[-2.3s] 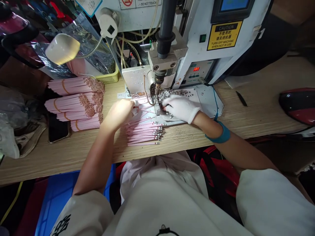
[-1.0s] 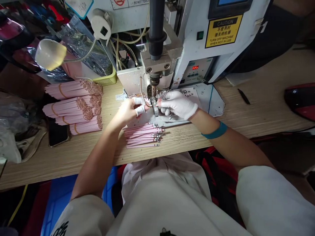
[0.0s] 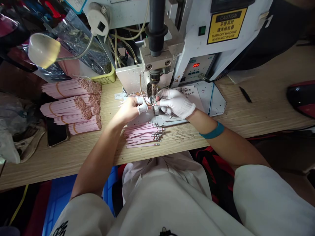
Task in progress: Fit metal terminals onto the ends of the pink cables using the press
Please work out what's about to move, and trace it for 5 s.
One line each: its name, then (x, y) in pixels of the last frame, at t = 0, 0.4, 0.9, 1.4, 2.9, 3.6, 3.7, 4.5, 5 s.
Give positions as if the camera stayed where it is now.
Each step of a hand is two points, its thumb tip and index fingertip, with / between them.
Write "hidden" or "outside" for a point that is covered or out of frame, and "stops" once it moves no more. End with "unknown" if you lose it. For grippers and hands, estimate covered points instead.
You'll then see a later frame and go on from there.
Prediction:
pink cable: (148, 106) (149, 106) (149, 106) (147, 122) hidden hidden hidden hidden hidden
pink cable: hidden hidden hidden hidden (149, 107) (149, 106) (149, 106) (146, 122) hidden
small metal terminal: (155, 104) (155, 103) (156, 103) (156, 124) hidden hidden hidden hidden hidden
small metal terminal: hidden hidden hidden hidden (156, 103) (155, 103) (155, 103) (155, 123) hidden
left hand: (149, 109)/(148, 110) (149, 108)/(148, 110) (149, 108)/(148, 109) (141, 118)/(145, 119) (150, 109)/(143, 112) (151, 108)/(148, 110) (151, 108)/(148, 110) (145, 118)/(145, 118) (144, 110)/(142, 112)
right hand: (156, 104)/(158, 99) (156, 104)/(159, 98) (156, 104)/(159, 98) (167, 99)/(163, 98) (156, 103)/(157, 99) (156, 105)/(158, 99) (156, 105)/(158, 99) (168, 99)/(166, 99) (162, 101)/(164, 99)

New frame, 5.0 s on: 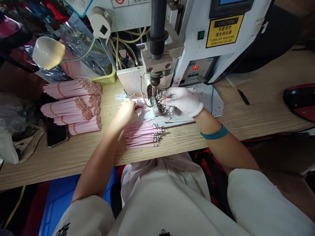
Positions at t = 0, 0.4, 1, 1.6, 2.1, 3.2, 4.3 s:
pink cable: (142, 102) (147, 107) (149, 107) (150, 106) (150, 106) (150, 106) hidden
small metal terminal: (162, 101) (156, 104) (155, 104) (155, 104) (155, 105) (155, 104) hidden
left hand: (144, 111)/(142, 113) (146, 110)/(143, 111) (152, 110)/(144, 113) (150, 110)/(150, 110) (151, 110)/(150, 110) (152, 110)/(149, 111) (142, 115)/(144, 116)
right hand: (162, 103)/(164, 101) (157, 104)/(160, 102) (157, 105)/(159, 102) (157, 106)/(159, 101) (157, 105)/(159, 101) (157, 105)/(159, 100) (163, 107)/(163, 108)

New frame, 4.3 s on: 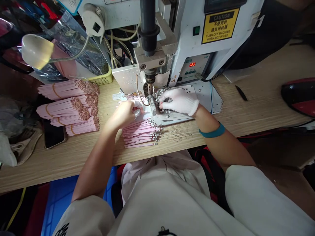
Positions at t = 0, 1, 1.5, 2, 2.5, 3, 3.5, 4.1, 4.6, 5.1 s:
pink cable: (140, 103) (146, 105) (146, 105) (146, 104) (145, 121) hidden hidden hidden hidden hidden
pink cable: hidden hidden hidden hidden hidden (140, 101) (141, 102) (145, 106) stops
small metal terminal: (160, 106) (153, 102) (153, 102) (153, 102) (153, 122) hidden hidden hidden hidden hidden
left hand: (140, 114)/(142, 115) (146, 109)/(145, 109) (146, 108)/(146, 108) (148, 107)/(147, 108) (141, 119)/(144, 119) (137, 106)/(140, 106) (139, 106)/(140, 106) (150, 107)/(146, 110) stops
right hand: (161, 106)/(161, 106) (154, 104)/(155, 100) (155, 104)/(157, 99) (154, 104)/(156, 99) (163, 107)/(160, 105) (159, 105)/(157, 107) (159, 105)/(159, 108) (156, 101)/(157, 102) (154, 102)/(155, 99) (154, 103)/(155, 99)

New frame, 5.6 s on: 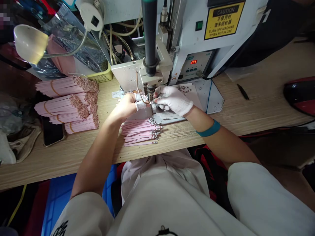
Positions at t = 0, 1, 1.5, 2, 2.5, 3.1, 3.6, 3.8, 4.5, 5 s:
pink cable: hidden (139, 99) (145, 103) (146, 103) (147, 103) (146, 103) hidden hidden hidden hidden
pink cable: hidden hidden hidden hidden hidden hidden (139, 97) (140, 99) (145, 103) (147, 103)
left hand: (147, 106)/(148, 106) (137, 103)/(138, 104) (147, 105)/(144, 107) (150, 107)/(147, 108) (148, 106)/(147, 107) (147, 106)/(145, 107) (136, 105)/(138, 105) (135, 103)/(137, 103) (147, 105)/(143, 107) (148, 107)/(147, 107)
right hand: (154, 101)/(156, 96) (160, 97)/(159, 98) (155, 101)/(155, 98) (154, 101)/(155, 98) (154, 102)/(156, 96) (158, 97)/(159, 93) (162, 98)/(158, 98) (160, 98)/(158, 98) (154, 101)/(155, 98) (153, 101)/(155, 98)

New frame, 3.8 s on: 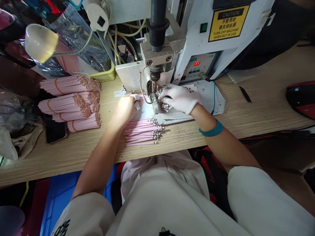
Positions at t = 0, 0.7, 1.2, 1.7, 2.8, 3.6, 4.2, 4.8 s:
pink cable: (142, 99) (147, 103) (149, 103) (149, 103) hidden hidden hidden hidden
pink cable: hidden hidden hidden hidden (143, 99) (145, 99) (148, 106) (148, 105)
small metal terminal: hidden hidden hidden hidden hidden hidden (166, 108) (156, 102)
left hand: (137, 103)/(140, 103) (149, 105)/(146, 107) (151, 107)/(149, 108) (151, 106)/(149, 106) (139, 104)/(139, 104) (139, 104)/(138, 106) (150, 107)/(146, 111) (151, 107)/(147, 109)
right hand: (162, 98)/(160, 99) (156, 101)/(157, 98) (156, 101)/(157, 98) (156, 102)/(159, 97) (167, 93)/(160, 94) (169, 99)/(164, 100) (168, 109)/(166, 107) (156, 101)/(159, 99)

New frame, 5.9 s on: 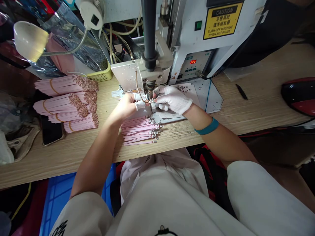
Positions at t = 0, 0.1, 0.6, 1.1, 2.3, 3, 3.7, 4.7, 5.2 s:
pink cable: hidden hidden hidden hidden (142, 102) (145, 103) (146, 103) (143, 112) hidden
small metal terminal: hidden hidden hidden hidden (156, 97) (152, 100) (152, 101) (151, 116) hidden
left hand: (146, 105)/(147, 106) (146, 106)/(147, 106) (148, 105)/(147, 106) (140, 109)/(140, 108) (142, 103)/(141, 104) (149, 106)/(144, 108) (146, 106)/(146, 107) (142, 113)/(142, 112) (145, 106)/(143, 108)
right hand: (153, 101)/(155, 96) (154, 101)/(155, 96) (154, 101)/(155, 96) (169, 95)/(168, 95) (154, 97)/(158, 98) (153, 101)/(154, 96) (153, 101)/(155, 96) (168, 100)/(164, 101) (159, 96)/(164, 94)

